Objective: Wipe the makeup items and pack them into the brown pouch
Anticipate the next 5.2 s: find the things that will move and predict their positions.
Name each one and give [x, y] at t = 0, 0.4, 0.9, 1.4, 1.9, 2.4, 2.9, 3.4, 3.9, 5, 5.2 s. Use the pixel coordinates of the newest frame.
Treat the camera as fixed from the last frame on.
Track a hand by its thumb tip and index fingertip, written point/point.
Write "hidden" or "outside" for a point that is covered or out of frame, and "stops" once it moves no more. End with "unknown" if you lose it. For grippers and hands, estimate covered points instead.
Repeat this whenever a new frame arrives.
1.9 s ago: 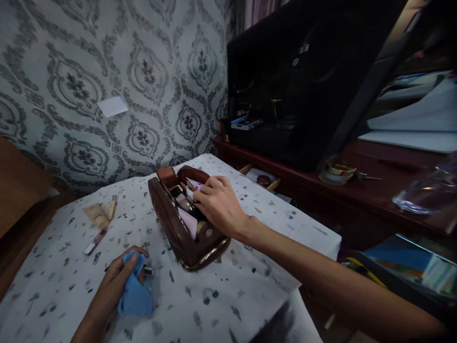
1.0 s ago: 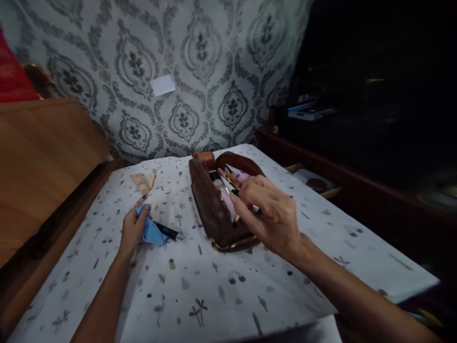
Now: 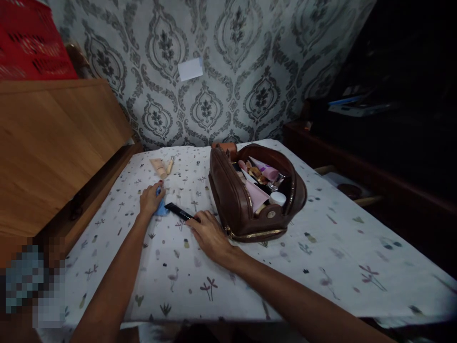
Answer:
blue cloth: [161, 208] [158, 210] [159, 210] [162, 212] [160, 218] [154, 232] [149, 229] [172, 227] [162, 223] [166, 224] [168, 224]
red lip gloss with silver cap: [161, 184] [158, 190] [166, 191] [167, 192] [168, 202] [169, 225] [168, 230] [178, 230] stops
black tube with silver cap: [181, 212] [184, 213] [189, 209] [192, 207] [190, 207] [186, 208] stops
left hand: [163, 189]/[161, 184] [156, 193]/[157, 192] [156, 194]/[158, 194] [167, 193]/[167, 192] [164, 201]/[165, 199] [165, 226]/[168, 220] [150, 231]/[156, 220] [173, 230]/[178, 224] [163, 224]/[168, 218] [161, 228]/[167, 224] [165, 229]/[173, 223]
right hand: [194, 228]/[185, 225] [198, 229]/[189, 227] [202, 227]/[194, 227] [205, 227]/[194, 224] [201, 227]/[193, 222] [188, 231]/[183, 220] [178, 233]/[179, 230] [180, 235]/[183, 232] [183, 232]/[182, 228] [182, 229]/[182, 224] [182, 233]/[178, 219]

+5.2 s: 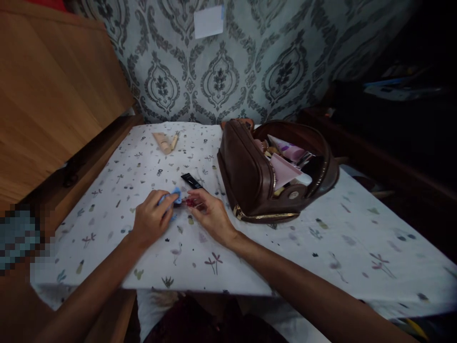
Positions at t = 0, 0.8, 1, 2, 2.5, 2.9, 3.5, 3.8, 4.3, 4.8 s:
blue cloth: [174, 198] [172, 200] [173, 203] [168, 210] [169, 210] [172, 212] [170, 209] [178, 209] [176, 211] [169, 211]
red lip gloss with silver cap: [189, 202] [186, 202] [187, 205] [185, 206] [189, 210] [188, 212] [189, 207] [191, 207] [192, 206] [193, 201]
left hand: [171, 203]/[179, 197] [168, 203]/[173, 199] [169, 205]/[175, 202] [168, 212]/[172, 210] [170, 210]/[177, 208] [172, 211]/[177, 210] [170, 208]/[177, 205] [176, 214]/[185, 208] [175, 210]/[182, 204] [177, 213]/[180, 201]
right hand: [188, 209]/[185, 193] [189, 206]/[189, 201] [191, 199]/[191, 199] [184, 212]/[187, 202] [190, 216]/[186, 213] [190, 217]/[185, 211] [191, 214]/[188, 209] [189, 214]/[188, 208] [187, 212]/[186, 202] [187, 206]/[188, 199]

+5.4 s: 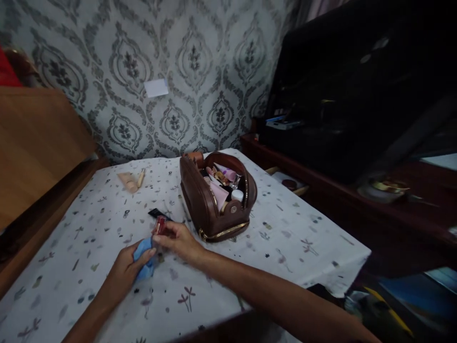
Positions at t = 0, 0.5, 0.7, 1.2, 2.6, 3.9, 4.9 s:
blue cloth: [144, 258] [142, 253] [144, 246] [190, 216] [201, 207] stops
red lip gloss with silver cap: [159, 230] [155, 244] [160, 238] [211, 200] [211, 175] hidden hidden
left hand: [155, 248]/[146, 259] [150, 232]/[149, 230] [152, 219]/[151, 222] [190, 174]/[188, 187] [209, 191]/[208, 183] stops
right hand: [150, 239]/[154, 235] [150, 260]/[153, 252] [154, 270]/[156, 246] [217, 224]/[205, 183] [216, 174]/[215, 181] unknown

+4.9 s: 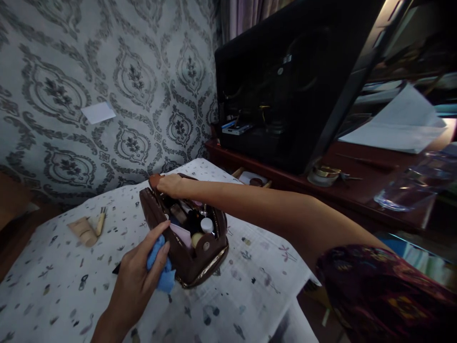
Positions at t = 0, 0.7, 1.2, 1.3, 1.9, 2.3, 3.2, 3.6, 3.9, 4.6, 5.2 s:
blue cloth: [162, 267] [123, 246] [103, 247] [108, 244] [113, 238] [108, 253] [98, 298] [122, 289] [134, 290] [101, 307] [86, 313]
slim beige tube with silver cap: [101, 222] [101, 222] [101, 222] [101, 222] [98, 215] [111, 224] [111, 295] [116, 304] [122, 304] [96, 317] [88, 323]
left hand: [166, 243]/[168, 222] [118, 225]/[124, 221] [98, 226]/[99, 224] [102, 226]/[102, 223] [105, 226]/[104, 222] [106, 238]/[110, 231] [102, 296]/[116, 282] [119, 291]/[124, 271] [138, 295]/[138, 270] [97, 287]/[108, 281] [83, 277]/[91, 287]
right hand: [167, 192]/[164, 193] [170, 194]/[170, 195] [141, 254]/[132, 260] [122, 312]/[112, 318] [132, 302]/[120, 304] [135, 295]/[123, 301] [130, 291]/[124, 275] [133, 291]/[131, 288] [130, 295]/[136, 286] [114, 305]/[133, 281] [121, 309]/[123, 301]

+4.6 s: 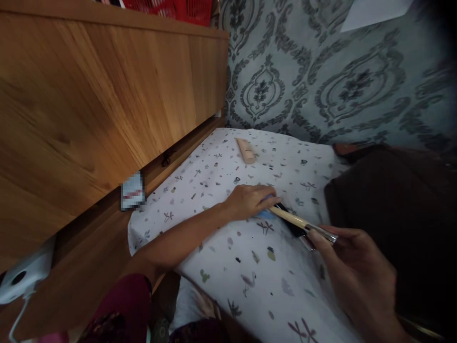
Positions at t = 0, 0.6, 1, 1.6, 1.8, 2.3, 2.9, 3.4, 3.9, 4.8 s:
blue cloth: [265, 212] [253, 204] [296, 234] [266, 210] [265, 210] [260, 208] [257, 206] [257, 205] [258, 204] [261, 208]
slim beige tube with silver cap: [300, 223] [356, 232] [406, 248] [399, 237] [382, 237] [358, 234] [354, 233] [350, 230] [350, 232] [375, 238]
left hand: [282, 199]/[274, 201] [269, 180]/[260, 191] [311, 239]/[314, 224] [272, 207]/[270, 205] [268, 206]/[268, 206] [261, 208]/[263, 209] [260, 204]/[258, 205] [259, 202]/[257, 203] [260, 202]/[259, 203] [268, 203]/[261, 205]
right hand: [309, 230]/[319, 229] [304, 237]/[299, 231] [322, 234]/[315, 232] [337, 231]/[324, 229] [335, 232]/[322, 233] [320, 238]/[312, 228] [324, 235]/[318, 222] [316, 235]/[319, 228] [312, 236]/[318, 228] [317, 236]/[317, 253]

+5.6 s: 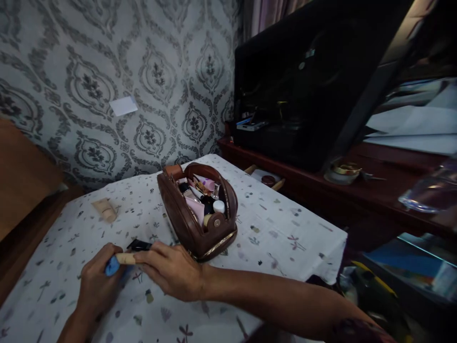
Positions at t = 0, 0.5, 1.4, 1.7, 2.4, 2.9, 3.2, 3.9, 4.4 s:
blue cloth: [113, 267] [143, 296] [193, 312] [205, 317] [202, 312] [202, 312] [203, 314] stops
slim beige tube with silver cap: [127, 258] [139, 264] [184, 231] [210, 227] [202, 181] [195, 164] [194, 180] [185, 184] [183, 186]
left hand: [124, 253]/[122, 261] [152, 266]/[142, 268] [199, 263]/[199, 287] [219, 274]/[215, 308] [219, 278]/[213, 299] [221, 279]/[214, 298] [221, 282]/[214, 299] [219, 284]/[215, 298] [220, 285]/[216, 299]
right hand: [140, 270]/[134, 259] [126, 283]/[131, 263] [185, 251]/[196, 249] [205, 224]/[204, 225] [201, 181]/[199, 181] [192, 169]/[196, 164] [196, 179]/[190, 179] [193, 193]/[188, 196] [195, 194]/[187, 195]

